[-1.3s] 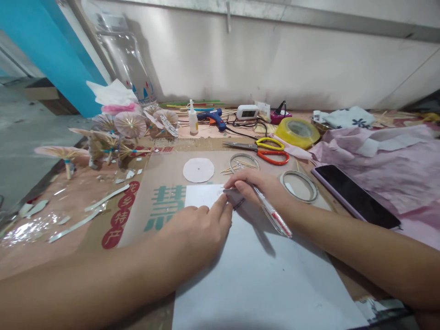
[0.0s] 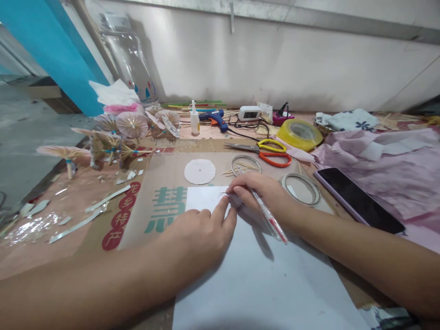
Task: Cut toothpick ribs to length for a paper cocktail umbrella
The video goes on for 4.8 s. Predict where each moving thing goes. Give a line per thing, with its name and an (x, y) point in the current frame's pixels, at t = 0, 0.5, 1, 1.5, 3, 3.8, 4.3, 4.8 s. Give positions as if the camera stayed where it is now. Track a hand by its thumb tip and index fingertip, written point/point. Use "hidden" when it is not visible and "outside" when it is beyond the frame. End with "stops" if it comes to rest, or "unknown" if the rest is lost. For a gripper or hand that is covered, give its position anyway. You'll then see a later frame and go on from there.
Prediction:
clear pen with red print: (268, 215) (268, 216) (267, 216) (267, 216) (264, 218) (272, 204) (278, 188) (277, 185)
left hand: (213, 227)/(232, 209) (213, 227)/(232, 207) (213, 226)/(232, 207) (215, 223)/(231, 207) (211, 219)/(228, 204) (205, 219)/(219, 212) (212, 217)/(220, 212) (214, 217)/(221, 209)
right hand: (233, 189)/(230, 194) (232, 190)/(228, 195) (232, 191)/(229, 196) (232, 191)/(229, 195) (232, 191)/(226, 194) (237, 180)/(232, 180) (253, 170)/(232, 172) (251, 168)/(234, 169)

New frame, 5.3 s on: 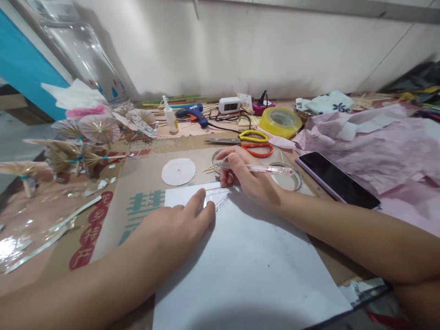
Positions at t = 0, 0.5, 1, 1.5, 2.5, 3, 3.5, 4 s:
clear pen with red print: (258, 169) (254, 170) (251, 172) (250, 173) (250, 172) (251, 173) (277, 170) (276, 178)
wooden toothpick: (217, 188) (217, 188) (217, 188) (217, 188) (217, 188) (212, 184) (225, 148) (228, 146)
left hand: (195, 217)/(202, 210) (193, 219)/(202, 210) (191, 219)/(205, 208) (191, 219)/(205, 208) (196, 215)/(202, 210) (191, 192)/(195, 197) (194, 161)/(199, 168) (215, 150)/(209, 155)
right hand: (230, 153)/(218, 161) (216, 170)/(227, 179) (215, 176)/(227, 183) (214, 177)/(226, 185) (214, 175)/(227, 183) (214, 172)/(224, 180) (245, 143)/(242, 150) (242, 148)/(239, 147)

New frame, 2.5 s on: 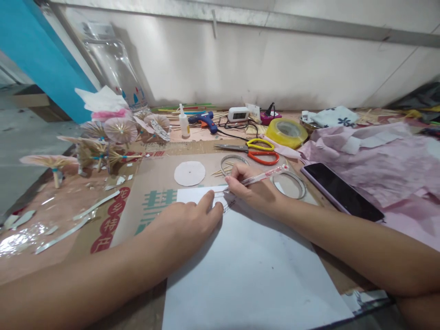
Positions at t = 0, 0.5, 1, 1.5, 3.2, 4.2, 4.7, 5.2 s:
clear pen with red print: (258, 178) (259, 179) (284, 177) (282, 184) (277, 181) (260, 200) (260, 203) (250, 203)
wooden toothpick: (220, 192) (221, 186) (236, 154) (238, 152) hidden hidden hidden hidden
left hand: (204, 215)/(209, 211) (201, 193)/(204, 198) (206, 165)/(209, 171) (224, 156)/(218, 159) unknown
right hand: (224, 179)/(235, 187) (224, 176)/(233, 184) (255, 151)/(251, 157) (251, 155)/(248, 154) (245, 158)/(242, 161) (227, 187)/(227, 186) (224, 188)/(224, 186) (232, 187)/(228, 186)

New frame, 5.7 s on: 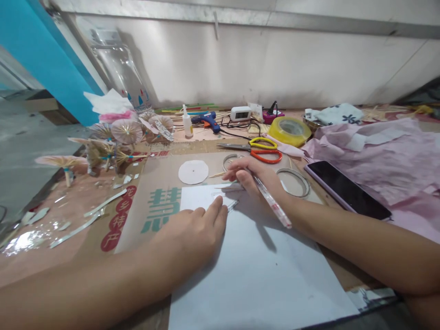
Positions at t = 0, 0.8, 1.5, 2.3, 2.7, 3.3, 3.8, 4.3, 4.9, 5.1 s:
clear pen with red print: (270, 199) (262, 209) (261, 210) (259, 212) (259, 212) (258, 213) (258, 213) (258, 213) (258, 207) (268, 193)
right hand: (232, 172)/(227, 173) (225, 182)/(223, 186) (225, 184)/(223, 188) (223, 187)/(222, 191) (223, 187)/(222, 191) (223, 188)/(221, 191) (223, 187)/(222, 191) (223, 187)/(222, 191) (223, 183)/(221, 183) (234, 168)/(230, 169)

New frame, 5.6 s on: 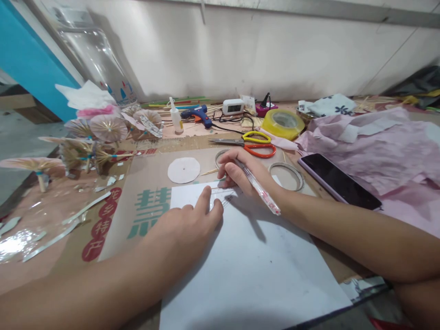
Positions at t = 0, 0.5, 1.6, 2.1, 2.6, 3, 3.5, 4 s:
clear pen with red print: (258, 187) (257, 188) (259, 180) (256, 176) (255, 176) (256, 176) (255, 175) (261, 177)
left hand: (193, 221)/(215, 204) (191, 220)/(213, 204) (195, 219)/(214, 203) (196, 221)/(215, 203) (196, 220)/(216, 202) (195, 221)/(217, 202) (198, 210)/(207, 204) (197, 188)/(201, 194)
right hand: (223, 165)/(221, 164) (221, 166)/(220, 167) (221, 177)/(226, 179) (221, 178)/(233, 182) (221, 178)/(233, 183) (221, 178)/(233, 182) (221, 176)/(233, 181) (224, 176)/(236, 183)

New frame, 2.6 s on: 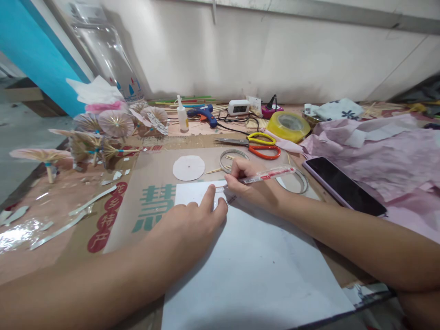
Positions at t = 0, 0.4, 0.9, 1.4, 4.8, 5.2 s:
clear pen with red print: (261, 177) (261, 177) (261, 175) (267, 177) (286, 165) (267, 167)
left hand: (199, 218)/(219, 201) (198, 219)/(220, 201) (201, 208)/(211, 203) (202, 186)/(205, 192) unknown
right hand: (226, 177)/(238, 182) (226, 177)/(237, 182) (226, 175)/(238, 181) (230, 175)/(241, 183) (255, 137)/(250, 142) (245, 139)/(240, 142)

